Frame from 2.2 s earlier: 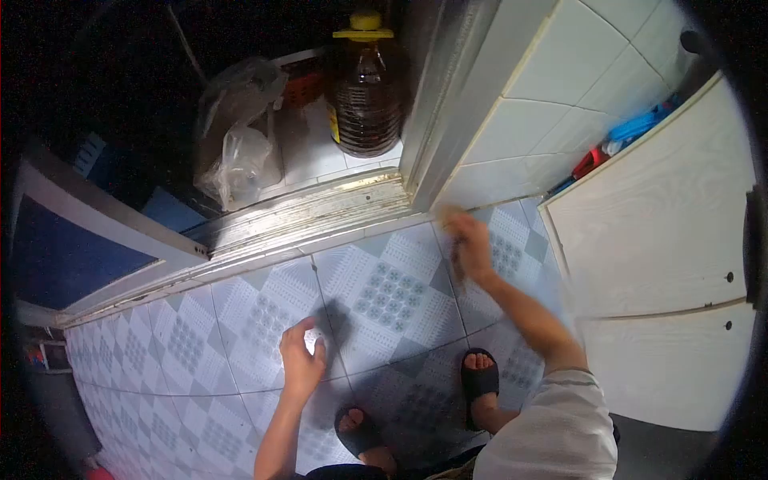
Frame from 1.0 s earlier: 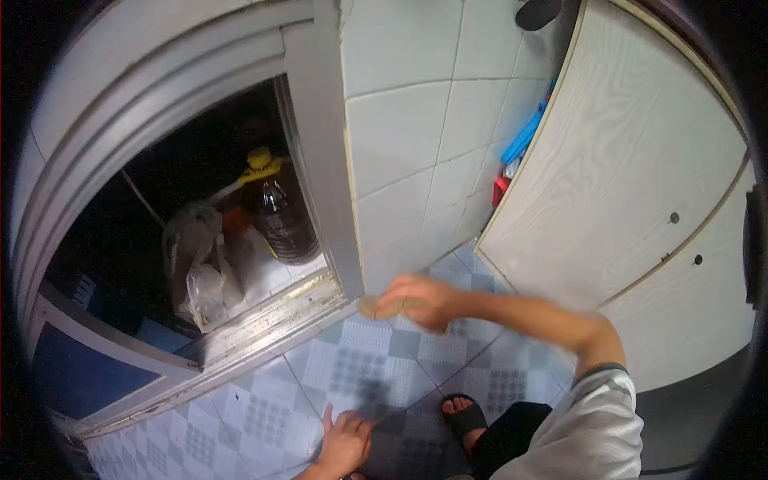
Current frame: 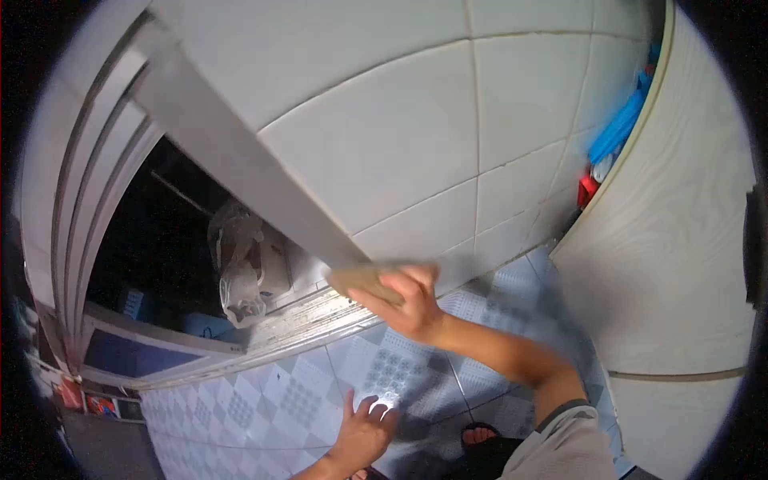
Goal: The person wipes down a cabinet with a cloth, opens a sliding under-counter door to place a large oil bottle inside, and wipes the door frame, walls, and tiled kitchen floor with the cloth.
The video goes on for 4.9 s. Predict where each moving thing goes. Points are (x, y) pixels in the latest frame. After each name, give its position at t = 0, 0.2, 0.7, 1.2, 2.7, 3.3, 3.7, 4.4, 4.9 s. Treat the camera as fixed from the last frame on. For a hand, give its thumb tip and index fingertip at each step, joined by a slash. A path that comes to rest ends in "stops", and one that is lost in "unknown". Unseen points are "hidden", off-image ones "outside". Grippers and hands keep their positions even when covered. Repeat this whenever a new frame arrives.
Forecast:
tan cleaning cloth: (372, 280) (324, 226) (383, 283) (381, 293) (355, 289) (347, 325) (363, 298) (221, 173) (403, 308)
left hand: (390, 428)/(391, 413) (387, 433)/(384, 425) (380, 458)/(383, 443) (376, 458)/(375, 444) (370, 453)/(370, 438) stops
right hand: (374, 297)/(354, 289) (328, 254)/(302, 244) (374, 296)/(359, 276) (373, 315)/(372, 289) (354, 312)/(358, 275) (346, 320)/(366, 277) (357, 314)/(368, 278) (235, 212)/(195, 191) (410, 323)/(402, 315)

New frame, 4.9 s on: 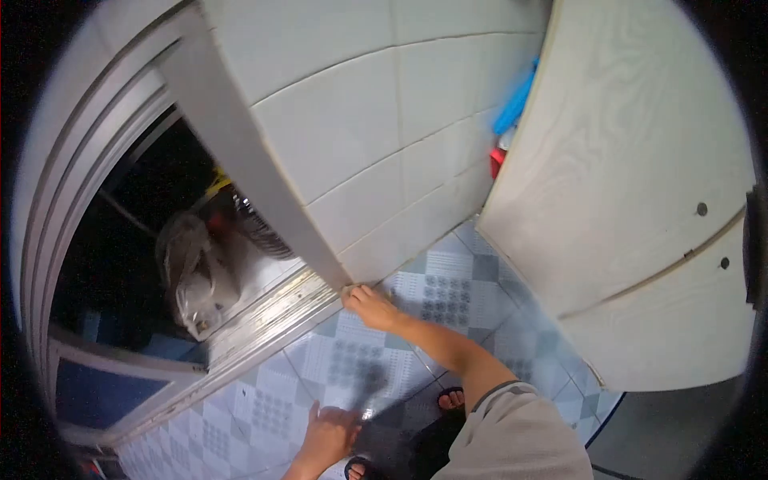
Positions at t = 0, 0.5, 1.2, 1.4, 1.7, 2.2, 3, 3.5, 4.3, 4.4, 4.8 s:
tan cleaning cloth: (350, 293) (462, 212) (448, 245) (475, 200) (473, 214) (372, 306) (442, 239) (374, 322) (269, 367) (296, 334) (473, 284)
left hand: (358, 430)/(356, 415) (369, 425)/(365, 411) (382, 416)/(376, 402) (384, 417)/(378, 402) (386, 415)/(380, 401) (385, 415)/(380, 400) (385, 423)/(382, 409) (398, 415)/(395, 401) (363, 446)/(356, 429) (356, 450)/(350, 434) (330, 460)/(326, 447)
right hand: (359, 305)/(351, 299) (452, 214)/(464, 210) (446, 249)/(453, 234) (466, 208)/(482, 197) (468, 213)/(479, 210) (387, 295)/(385, 279) (456, 221)/(459, 222) (383, 302)/(378, 294) (293, 376)/(278, 371) (331, 350)/(314, 340) (466, 303)/(465, 286)

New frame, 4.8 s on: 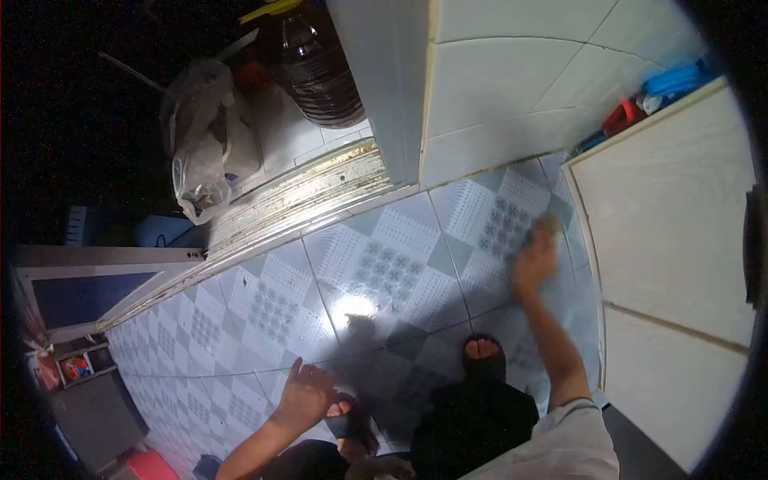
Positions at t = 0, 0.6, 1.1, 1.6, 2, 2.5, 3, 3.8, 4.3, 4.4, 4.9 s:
tan cleaning cloth: (546, 229) (413, 318) (595, 439) (597, 397) (595, 389) (590, 378) (585, 363) (580, 331) (590, 347) (577, 316) (581, 294)
left hand: (333, 395)/(332, 377) (357, 435)/(364, 424) (382, 421)/(387, 406) (465, 434)/(470, 422) (485, 438)/(489, 426) (498, 431)/(507, 417) (472, 443)/(481, 427) (466, 437)/(477, 419) (475, 429)/(482, 413) (468, 428)/(475, 411) (446, 420)/(446, 414)
right hand: (530, 246)/(537, 228) (418, 343)/(415, 323) (592, 437)/(603, 439) (601, 385)/(607, 391) (612, 387)/(617, 388) (599, 385)/(607, 386) (584, 341)/(588, 344) (569, 320)/(581, 313) (580, 333)/(599, 329) (558, 316)/(578, 305) (574, 309)/(582, 294)

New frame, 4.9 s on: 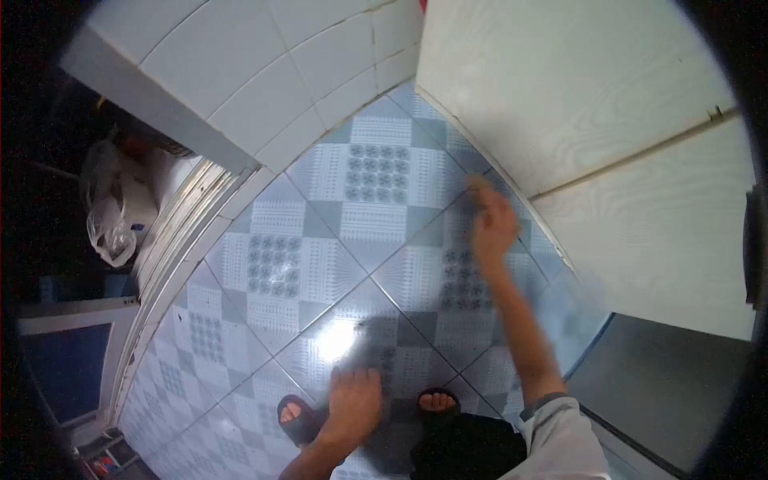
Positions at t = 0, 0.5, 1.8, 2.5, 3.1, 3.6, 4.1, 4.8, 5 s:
tan cleaning cloth: (482, 194) (287, 249) (425, 235) (188, 358) (202, 298) (221, 246) (181, 311) (293, 294) (213, 365)
left hand: (374, 392)/(372, 384) (362, 399)/(358, 393) (301, 479)/(291, 467) outside (285, 475)/(274, 465) (276, 471)/(267, 461) (274, 479)/(268, 469) (285, 466)/(280, 457) (293, 470)/(286, 455)
right hand: (483, 215)/(483, 194) (291, 267)/(284, 252) (409, 267)/(406, 237) (206, 363)/(189, 356) (200, 308)/(186, 293) (217, 247)/(223, 230) (174, 321)/(168, 316) (294, 312)/(281, 295) (217, 370)/(202, 355)

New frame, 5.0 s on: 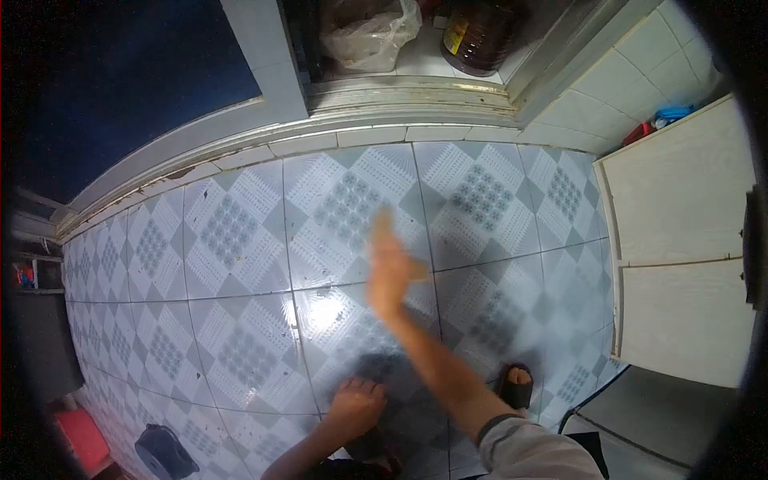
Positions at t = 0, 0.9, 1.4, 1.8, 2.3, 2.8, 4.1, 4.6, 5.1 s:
tan cleaning cloth: (389, 240) (342, 300) (461, 331) (556, 414) (524, 403) (593, 367) hidden hidden (596, 383)
left hand: (381, 411)/(381, 390) (365, 419)/(354, 407) (408, 426)/(407, 420) (433, 437)/(435, 423) (432, 455)/(435, 447) (435, 474)/(441, 459) unknown
right hand: (383, 249)/(387, 221) (329, 313)/(335, 292) (473, 328)/(462, 300) (567, 410)/(563, 392) (507, 409)/(519, 397) (591, 360)/(603, 350) unknown

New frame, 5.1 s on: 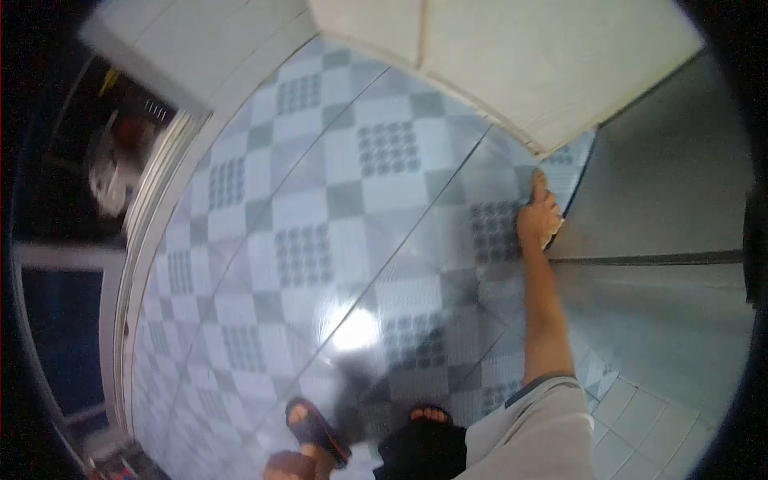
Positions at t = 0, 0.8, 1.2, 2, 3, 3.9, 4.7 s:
tan cleaning cloth: (546, 204) (528, 300) (311, 376) (524, 438) (568, 441) (611, 383) (578, 391)
left hand: (310, 467)/(311, 460) (300, 457)/(299, 449) (306, 470)/(304, 459) (343, 471)/(345, 460) outside/(516, 472) (469, 465)/(476, 452) (489, 473)/(496, 461)
right hand: (526, 205)/(528, 182) (523, 311)/(535, 288) (309, 386)/(289, 378) (520, 444)/(539, 435) (566, 435)/(581, 436) (609, 372)/(621, 363) (567, 392)/(583, 383)

